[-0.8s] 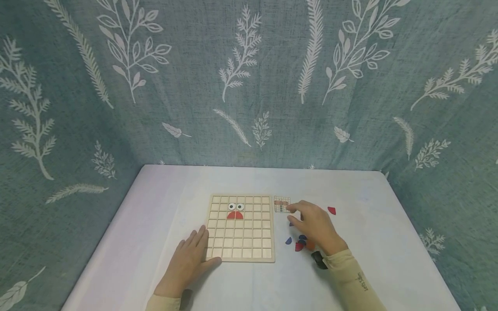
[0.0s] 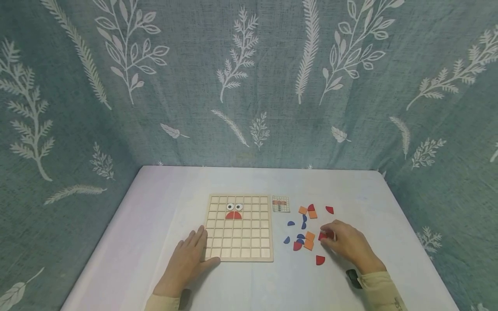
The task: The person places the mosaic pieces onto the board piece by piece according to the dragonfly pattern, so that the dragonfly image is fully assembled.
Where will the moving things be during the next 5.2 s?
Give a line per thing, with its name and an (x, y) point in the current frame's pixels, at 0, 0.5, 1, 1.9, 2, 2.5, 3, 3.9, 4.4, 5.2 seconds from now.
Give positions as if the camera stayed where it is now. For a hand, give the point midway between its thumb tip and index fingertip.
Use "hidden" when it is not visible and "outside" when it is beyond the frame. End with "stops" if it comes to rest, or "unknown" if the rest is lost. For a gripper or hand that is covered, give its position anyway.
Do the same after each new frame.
red quarter-circle piece: (322, 236) (322, 236) (321, 235) (293, 228) (288, 229) (268, 225) (256, 221) (239, 215) (238, 219) (238, 220)
right hand: (314, 236) (313, 238) (312, 238) (285, 230) (281, 229) (260, 226) (248, 221) (231, 215) (228, 220) (229, 222)

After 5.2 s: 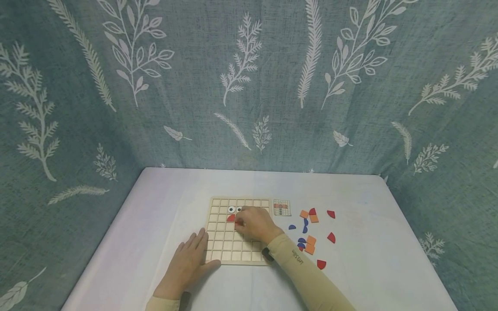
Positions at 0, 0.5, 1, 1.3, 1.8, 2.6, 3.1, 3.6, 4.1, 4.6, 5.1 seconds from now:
red quarter-circle piece: (301, 247) (301, 247) (301, 247) (301, 247) (301, 247) (301, 247) (298, 249) (297, 249) (296, 249) (288, 239) (272, 222)
right hand: (230, 224) (229, 226) (229, 226) (229, 226) (230, 229) (269, 219) (291, 248) (290, 249) (290, 249) (282, 240) (266, 223)

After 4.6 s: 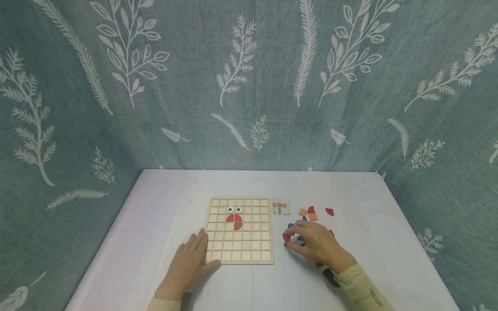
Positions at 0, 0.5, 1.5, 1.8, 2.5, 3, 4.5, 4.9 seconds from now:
red quarter-circle piece: (286, 238) (270, 221) (237, 219) (230, 221) (228, 224) stops
right hand: (281, 239) (264, 223) (231, 218) (224, 221) (223, 223) (222, 223) (265, 206) (288, 208)

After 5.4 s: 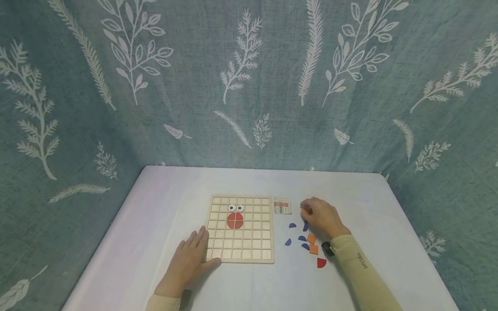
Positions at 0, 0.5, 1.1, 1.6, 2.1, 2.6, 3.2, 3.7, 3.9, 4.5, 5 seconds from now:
orange square piece: (304, 210) (290, 205) (264, 206) (251, 210) (248, 214) stops
right hand: (294, 209) (280, 205) (257, 203) (242, 208) (239, 214) (239, 215) (239, 216) (243, 213) (252, 209) (285, 212) (310, 219)

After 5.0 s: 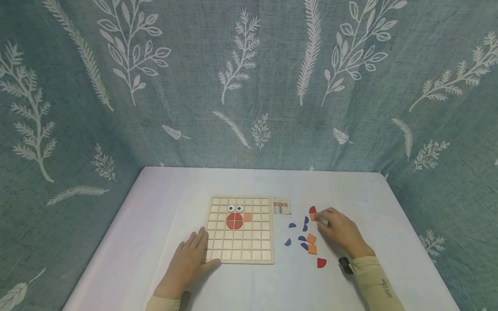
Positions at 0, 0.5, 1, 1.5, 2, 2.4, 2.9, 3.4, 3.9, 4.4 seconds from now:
orange square piece: (314, 217) (313, 217) (313, 218) (315, 221) (315, 224) (313, 222) (299, 221) (288, 221) (269, 220) (253, 223)
right hand: (309, 219) (307, 218) (305, 221) (307, 223) (307, 225) (304, 223) (292, 222) (281, 221) (264, 220) (246, 222)

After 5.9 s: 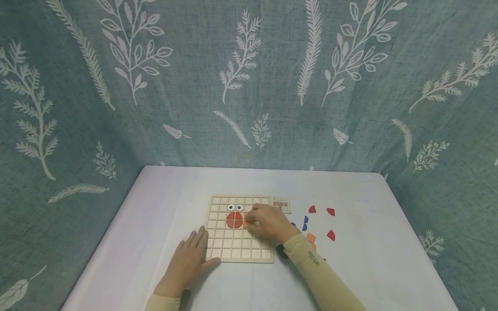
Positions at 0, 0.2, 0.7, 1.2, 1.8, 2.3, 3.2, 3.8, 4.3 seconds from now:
orange square piece: (312, 249) (312, 249) (312, 249) (311, 248) (311, 248) (312, 244) (281, 218) (250, 206) (231, 200)
right hand: (241, 223) (247, 219) (284, 218) (305, 242) (304, 249) (303, 243) (274, 218) (244, 205) (224, 200)

